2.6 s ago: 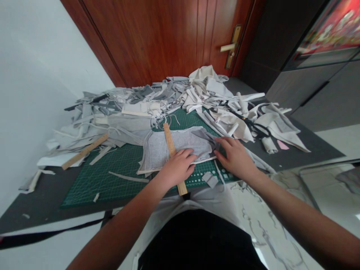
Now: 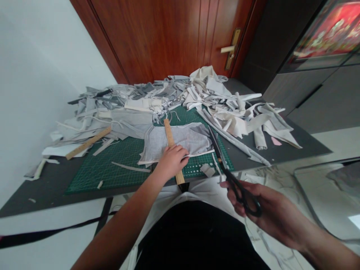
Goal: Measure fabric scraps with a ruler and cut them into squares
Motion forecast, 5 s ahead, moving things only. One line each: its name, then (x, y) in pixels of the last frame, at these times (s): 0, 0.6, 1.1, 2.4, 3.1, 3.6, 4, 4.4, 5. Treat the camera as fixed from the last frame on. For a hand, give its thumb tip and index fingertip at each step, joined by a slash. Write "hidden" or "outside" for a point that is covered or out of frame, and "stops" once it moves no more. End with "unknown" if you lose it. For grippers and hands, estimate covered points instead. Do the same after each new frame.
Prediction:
black scissors: (229, 177) (221, 199) (211, 192) (206, 185) (206, 184) (204, 185) (203, 184) (202, 180) (204, 180)
right hand: (242, 188)/(225, 187) (228, 221)/(223, 232) (210, 205)/(209, 219) (200, 193)/(204, 211) (200, 191)/(203, 210) (198, 194)/(201, 210) (196, 194)/(200, 208) (197, 187)/(201, 203) (203, 189)/(202, 205)

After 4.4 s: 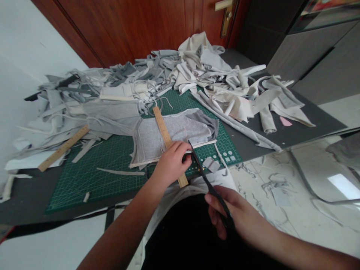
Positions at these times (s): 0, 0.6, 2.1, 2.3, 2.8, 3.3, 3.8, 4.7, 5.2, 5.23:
black scissors: (211, 190) (213, 190) (211, 191) (217, 191) (228, 184) (230, 195) (209, 186) (203, 181) (199, 175) (198, 175)
left hand: (186, 155)/(191, 153) (186, 152)/(190, 152) (183, 153)/(186, 156) (179, 149)/(179, 149) (182, 150)/(183, 147) (182, 148)/(183, 151) (180, 156)/(183, 156) stops
right hand: (202, 193)/(208, 206) (211, 195)/(209, 209) (209, 196)/(208, 209) (217, 198)/(216, 212) (228, 192)/(229, 206) (235, 204)/(230, 218) (213, 191)/(207, 208) (198, 184)/(201, 198) (194, 180)/(197, 193) (193, 180)/(197, 193)

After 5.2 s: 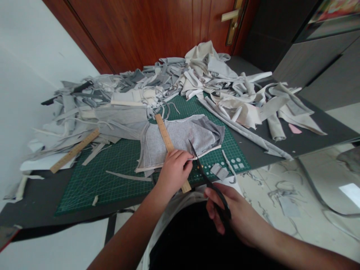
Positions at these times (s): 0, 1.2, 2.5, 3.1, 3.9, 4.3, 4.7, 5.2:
black scissors: (208, 182) (201, 166) (194, 150) (190, 141) (189, 133) (189, 131) (192, 137) (192, 144)
gray fabric piece with white hem: (176, 141) (175, 141) (172, 142) (171, 141) stops
right hand: (204, 187)/(206, 201) (199, 172)/(201, 184) (190, 153)/(195, 165) (190, 144)/(193, 157) (189, 136)/(191, 147) (191, 135)/(192, 144) (193, 141)/(195, 153) (193, 150)/(199, 162)

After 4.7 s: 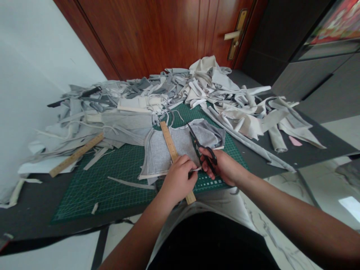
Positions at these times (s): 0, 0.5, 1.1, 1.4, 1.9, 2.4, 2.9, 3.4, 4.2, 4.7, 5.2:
black scissors: (198, 146) (200, 153) (192, 135) (192, 137) (211, 134) (227, 126) (231, 131) stops
wooden ruler: (175, 158) (175, 158) (175, 159) (175, 158) (175, 158) (176, 156) (135, 150) (117, 156) (113, 159) stops
gray fabric piece with white hem: (174, 148) (174, 149) (168, 150) (168, 151) (169, 151) (168, 150) (170, 152) (179, 148) (176, 63) (193, 155) (185, 156)
dark gray fabric offcut: hidden hidden (209, 130) (207, 130) (220, 126) (230, 118) (235, 121) (235, 121) hidden hidden hidden
left hand: (194, 171)/(197, 173) (194, 171)/(197, 174) (195, 172)/(198, 173) (195, 172)/(198, 173) (192, 173)/(198, 169) (180, 157)/(178, 149) (133, 159)/(140, 150) (142, 151)/(139, 142) (138, 32)/(128, 39) (170, 172)/(172, 172) (163, 153)/(160, 153)
right hand: (199, 149)/(201, 161) (200, 158)/(205, 170) (193, 133)/(194, 146) (190, 138)/(193, 144) (208, 139)/(212, 145) (235, 139)/(239, 135) (190, 175)/(184, 173) (210, 148)/(210, 147) (228, 1)/outside (231, 169)/(226, 174) (208, 142)/(205, 142)

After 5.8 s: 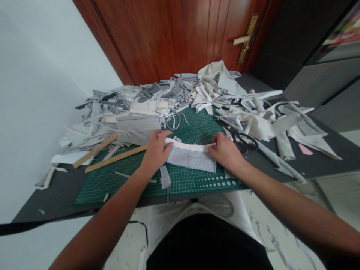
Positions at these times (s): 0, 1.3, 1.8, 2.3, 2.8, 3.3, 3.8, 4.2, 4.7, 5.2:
gray fabric piece with white hem: (190, 156) (190, 117) (243, 41) (222, 91) (197, 82) hidden hidden hidden hidden hidden
white fabric piece with black edges: (107, 97) (107, 97) (107, 97) (104, 99) (88, 84) (142, 108) (158, 97) (169, 98) (160, 121) (167, 129)
stringy gray fabric scrap: hidden hidden hidden hidden (93, 75) (138, 73) (164, 49) (198, 73) (214, 99) (196, 132)
left hand: (171, 143)/(173, 135) (187, 102)/(193, 106) (97, 88)/(99, 86) (106, 99)/(102, 91) (94, 86)/(97, 86) (146, 101)/(147, 100) (160, 85)/(164, 82) (159, 95)/(164, 99) (153, 114)/(160, 118) (151, 120)/(154, 121)
right hand: (213, 145)/(213, 141) (184, 105)/(187, 108) (243, 45)/(237, 45) (225, 83)/(236, 82) (200, 85)/(202, 78) (137, 97)/(148, 99) (161, 78)/(169, 73) (181, 91)/(182, 86) (192, 117)/(200, 94) (187, 123)/(185, 123)

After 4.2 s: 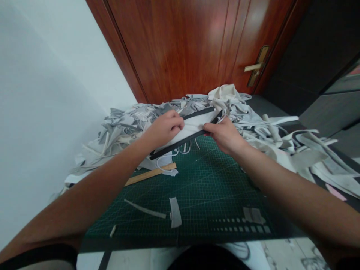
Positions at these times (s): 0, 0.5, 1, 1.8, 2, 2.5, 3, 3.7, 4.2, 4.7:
white fabric piece with black edges: (187, 130) (177, 153) (182, 159) (179, 153) (185, 152) (200, 155) (200, 159) (205, 163) (204, 174) (196, 177)
stringy gray fabric scrap: (222, 117) (236, 138) (214, 167) hidden hidden hidden hidden hidden (234, 163) (234, 163)
left hand: (177, 127)/(181, 130) (171, 146)/(178, 150) (168, 151)/(170, 151) (173, 144)/(168, 149) (172, 149)/(170, 141) (193, 166)/(199, 162) (185, 174)/(190, 177) (196, 182)/(197, 187) (179, 180)/(188, 178) (185, 175)/(185, 172)
right hand: (200, 126)/(201, 120) (209, 149)/(218, 127) (203, 155)/(200, 153) (181, 150)/(184, 154) (185, 139)/(188, 149) (189, 137)/(192, 147) (189, 137)/(192, 145) (194, 140)/(198, 147) (207, 156)/(206, 151) (189, 205)/(187, 186)

